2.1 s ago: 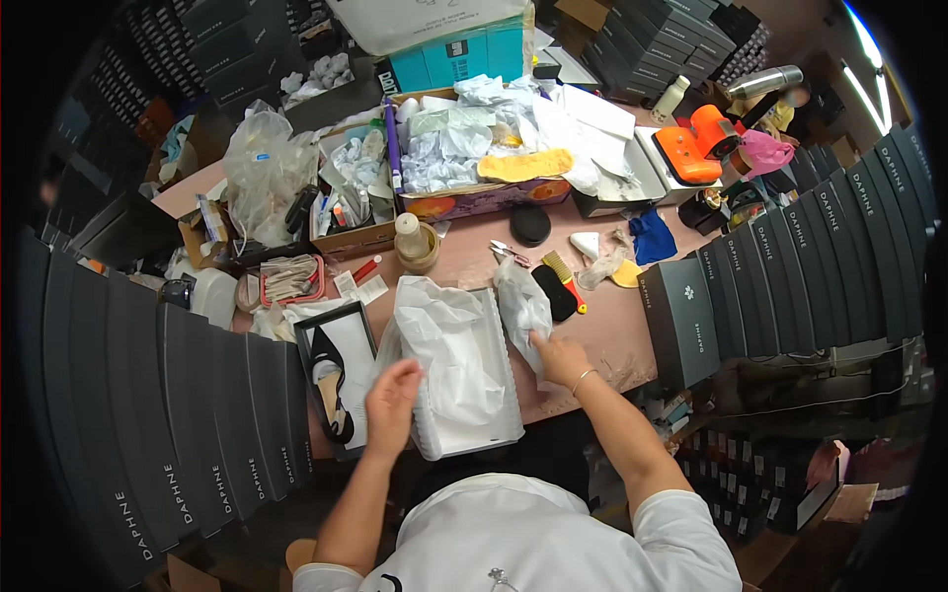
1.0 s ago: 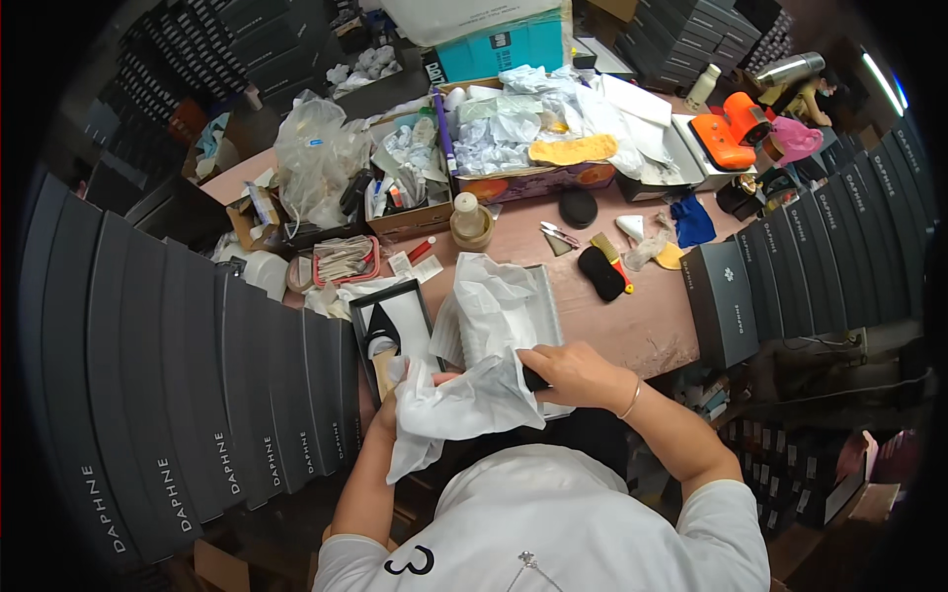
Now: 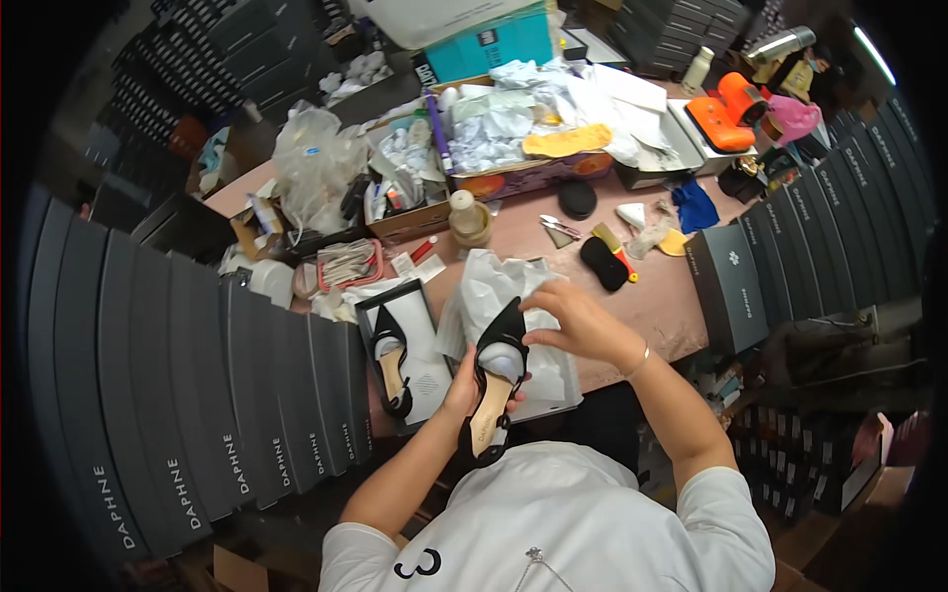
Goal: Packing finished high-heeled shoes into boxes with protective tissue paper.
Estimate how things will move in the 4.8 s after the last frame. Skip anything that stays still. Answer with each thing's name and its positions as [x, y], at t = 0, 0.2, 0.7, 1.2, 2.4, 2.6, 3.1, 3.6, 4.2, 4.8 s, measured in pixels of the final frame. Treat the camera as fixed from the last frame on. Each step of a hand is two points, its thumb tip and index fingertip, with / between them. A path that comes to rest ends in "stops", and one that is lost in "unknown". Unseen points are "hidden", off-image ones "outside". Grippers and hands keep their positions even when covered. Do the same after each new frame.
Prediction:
black pointed high-heeled shoe: [496, 377] [468, 374] [475, 382] [459, 377] [480, 401] [479, 408] [490, 420] [502, 420] [499, 416] [478, 390]
crumpled tissue paper wad: [501, 360] [442, 376] [462, 381] [484, 315] hidden hidden hidden hidden [469, 328] [469, 328]
white toe-shaping insert: hidden hidden hidden [452, 361] [503, 308] [503, 308] [503, 308] [503, 308] [503, 308] [490, 374]
left hand: [470, 341]/[522, 357] [441, 361]/[488, 356] [447, 374]/[480, 366] [426, 366]/[469, 361] [442, 383]/[475, 371] [429, 352]/[456, 352] [454, 359]/[466, 354] [459, 353]/[474, 351] [462, 379]/[490, 371] [452, 370]/[482, 360]
right hand: [525, 350]/[520, 320] [475, 386]/[470, 354] [473, 412]/[482, 378] [505, 345]/[491, 324] [442, 381]/[464, 386] [435, 413]/[462, 397] [462, 437]/[469, 413] [460, 390]/[470, 358] [512, 359]/[508, 353] [518, 394]/[500, 370]

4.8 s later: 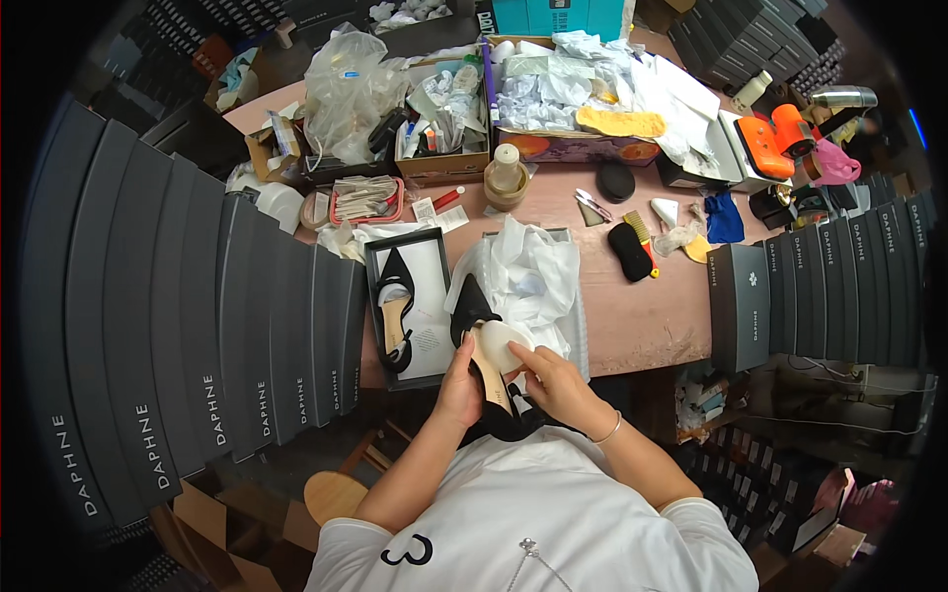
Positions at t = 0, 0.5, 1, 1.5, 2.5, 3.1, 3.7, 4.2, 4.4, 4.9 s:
black pointed high-heeled shoe: [486, 360] [505, 354] [470, 353] [480, 360] [535, 319] [528, 316] [528, 362] [580, 308] [601, 256] [601, 256]
black pointed high-heeled shoe: [394, 309] [394, 309] [394, 309] [394, 309] [394, 309] [415, 307] [466, 353] [491, 326] [500, 303] [544, 314]
crumpled tissue paper wad: [523, 296] [523, 296] [511, 273] [525, 269] [526, 290] [524, 288] hidden hidden hidden hidden
white toe-shaping insert: [502, 345] [494, 340] [468, 340] [470, 340] hidden hidden hidden hidden hidden hidden
black oval polishing sponge: [630, 252] [630, 252] [630, 252] [630, 252] [630, 252] [630, 252] [630, 252] [630, 252] [622, 238] [527, 285]
left hand: [462, 334]/[493, 328] [487, 347]/[496, 336] [455, 341]/[498, 351] [457, 350]/[495, 359] [460, 346]/[463, 334] [413, 342]/[433, 324] [476, 355]/[493, 353] [482, 316]/[487, 325] [486, 314]/[488, 322] [534, 333]/[530, 330]
right hand: [528, 370]/[514, 342] [501, 369]/[499, 348] [524, 309]/[518, 296] [529, 297]/[525, 264] [530, 310]/[534, 270] [537, 350]/[518, 345] [525, 346]/[514, 340] [529, 304]/[528, 319] [607, 259]/[621, 242] [550, 323]/[538, 294]

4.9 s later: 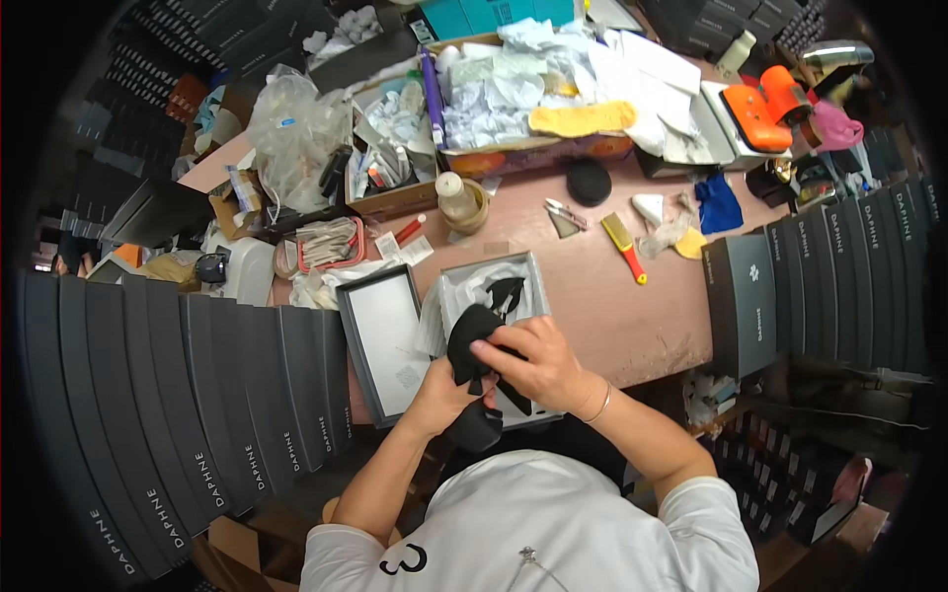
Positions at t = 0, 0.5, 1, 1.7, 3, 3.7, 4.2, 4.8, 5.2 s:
black pointed high-heeled shoe: [507, 318] [507, 318] [479, 379] [365, 549] [569, 412] outside [601, 548] [621, 556] [579, 479]
black pointed high-heeled shoe: [472, 388] [402, 355] [387, 368] stops
translucent white shoe bag: [477, 293] [477, 293] [477, 293] [477, 293] [492, 348] [429, 311] [508, 451] [571, 494] [568, 440]
black oval polishing sponge: [474, 337] [560, 342] [574, 351] [487, 351] [597, 246] stops
left hand: [495, 377]/[493, 373] [413, 351]/[398, 342] [509, 328]/[501, 321] [494, 411]/[489, 378] [470, 312]/[448, 264] [408, 278]/[372, 284] [423, 436]/[416, 446] [593, 545]/[611, 537] [565, 523]/[604, 522]
right hand: [508, 369]/[486, 346] [566, 363]/[564, 333] [581, 370]/[580, 341] [533, 397]/[504, 366] [590, 456]/[570, 395] [601, 586]/[570, 488] [636, 453]/[567, 440] [626, 514]/[586, 490] [577, 452]/[554, 421]

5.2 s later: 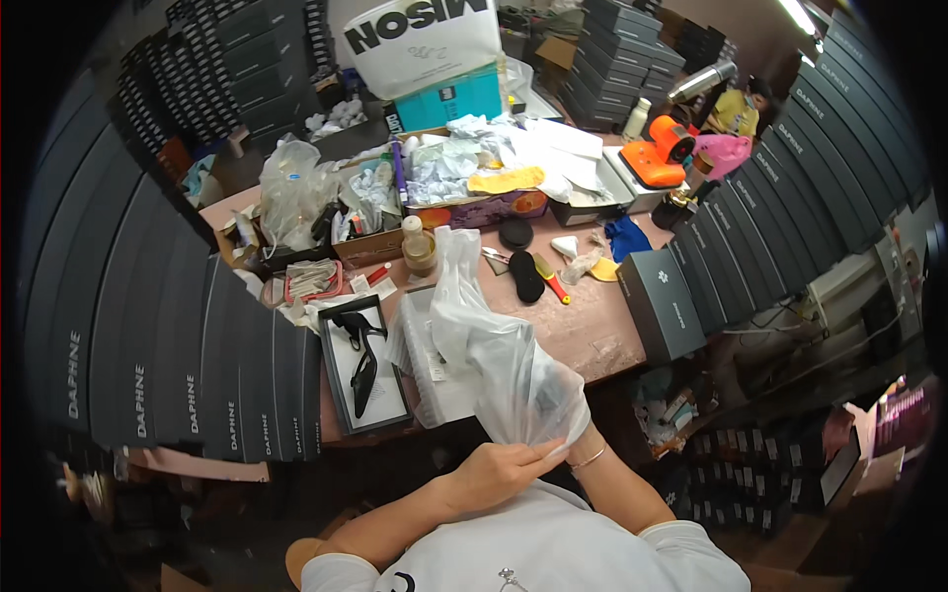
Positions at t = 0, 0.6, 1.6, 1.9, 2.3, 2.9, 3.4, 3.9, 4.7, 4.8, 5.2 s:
black pointed high-heeled shoe: [521, 382] [583, 308] stops
black pointed high-heeled shoe: [361, 361] [361, 361] [358, 360] [358, 368] [349, 387] [460, 350] [503, 369] [503, 376] [492, 327] [486, 314] [450, 302]
translucent white shoe bag: [511, 377] [592, 339] [586, 321] stops
translucent white shoe bag: [458, 281] [461, 258] [328, 487] [339, 511] [382, 437] [386, 307] [477, 301] [443, 295] [508, 350] [501, 350] [445, 304]
left hand: [528, 467]/[563, 451] [509, 318]/[496, 272] [295, 516]/[297, 511] [331, 521]/[334, 510] [351, 387]/[366, 385] [388, 275]/[398, 232] [452, 279]/[466, 257] [470, 308]/[474, 301] [498, 475]/[512, 434] [430, 389]/[423, 365] [457, 364]/[434, 346]
right hand: [523, 392]/[501, 383] [583, 318]/[574, 311] [363, 342]/[363, 321] [347, 339]/[342, 322] [399, 410]/[393, 368] [532, 438]/[471, 399] [528, 416]/[501, 382] [552, 413]/[497, 393] [511, 323]/[494, 307] [503, 343]/[482, 328] [555, 351]/[496, 336]

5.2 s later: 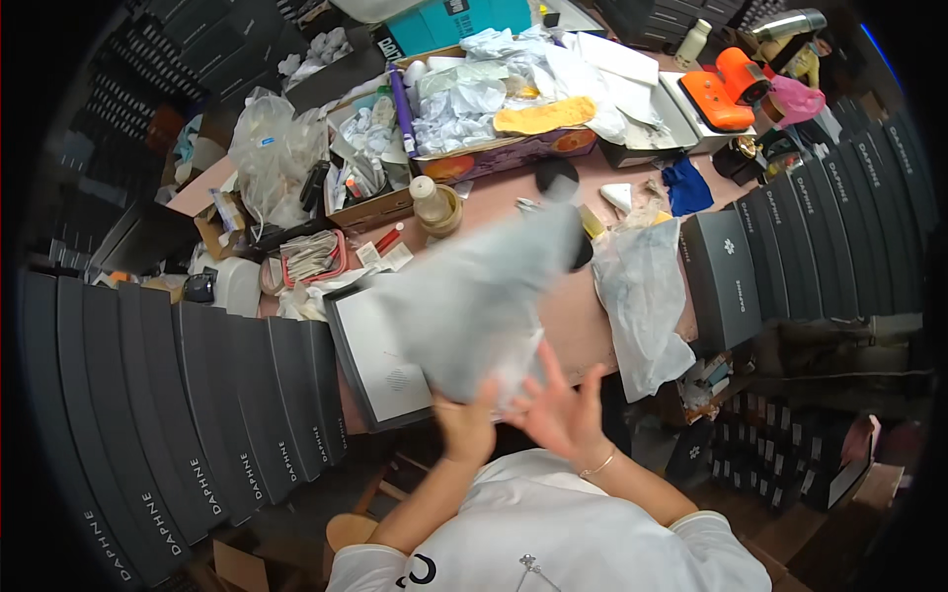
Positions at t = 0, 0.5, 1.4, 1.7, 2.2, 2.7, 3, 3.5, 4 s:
black pointed high-heeled shoe: [640, 293] [640, 293] [640, 293] [640, 293] [640, 293] [658, 276] [581, 351] [505, 347] [483, 332]
black pointed high-heeled shoe: [481, 303] [627, 348] [482, 355] [482, 361] hidden hidden hidden hidden hidden
translucent white shoe bag: [643, 305] [643, 305] [643, 305] [643, 305] [643, 305] [665, 279] [580, 366] [503, 355] [483, 332]
translucent white shoe bag: [474, 303] [612, 356] [472, 363] [482, 361] hidden hidden hidden hidden hidden
white ribbed foam sheet: [461, 383] [461, 383] [461, 383] [416, 379] [482, 337] [469, 324] stops
left hand: [492, 383]/[463, 352] [471, 313]/[478, 305] [474, 426]/[469, 427] [475, 443]/[471, 430] [500, 351]/[499, 323] [545, 291]/[557, 299] [540, 335]/[567, 335] [488, 346]/[479, 324] [515, 338]/[499, 330]
right hand: [611, 366]/[540, 345] [599, 384]/[594, 359] [482, 365]/[488, 358] [478, 299]/[466, 282] [688, 373]/[701, 343] [718, 276]/[712, 261] [510, 490]/[494, 481] [516, 427]/[529, 358] [541, 367]/[538, 372]

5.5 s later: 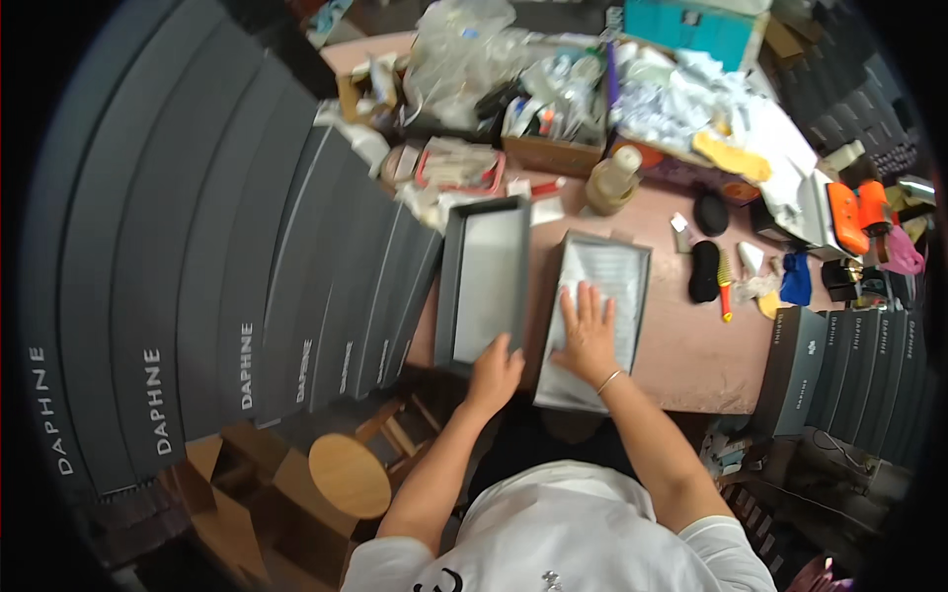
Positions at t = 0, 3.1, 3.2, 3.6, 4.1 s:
dark grey Daphne shoebox lid: [486, 284] [829, 368] stops
dark grey Daphne shoebox lid: hidden [635, 326] [638, 326] [551, 296] [510, 287]
white ribbed foam sheet: hidden hidden hidden [621, 312] [550, 323]
left hand: [518, 353]/[507, 340] [582, 340]/[582, 334] [588, 344]/[579, 330] [528, 341]/[496, 292] [600, 392]/[609, 369]
right hand: [555, 356]/[566, 290] [672, 344]/[656, 349] [679, 342]/[661, 346] [552, 395]/[567, 379] [562, 405]/[558, 376]

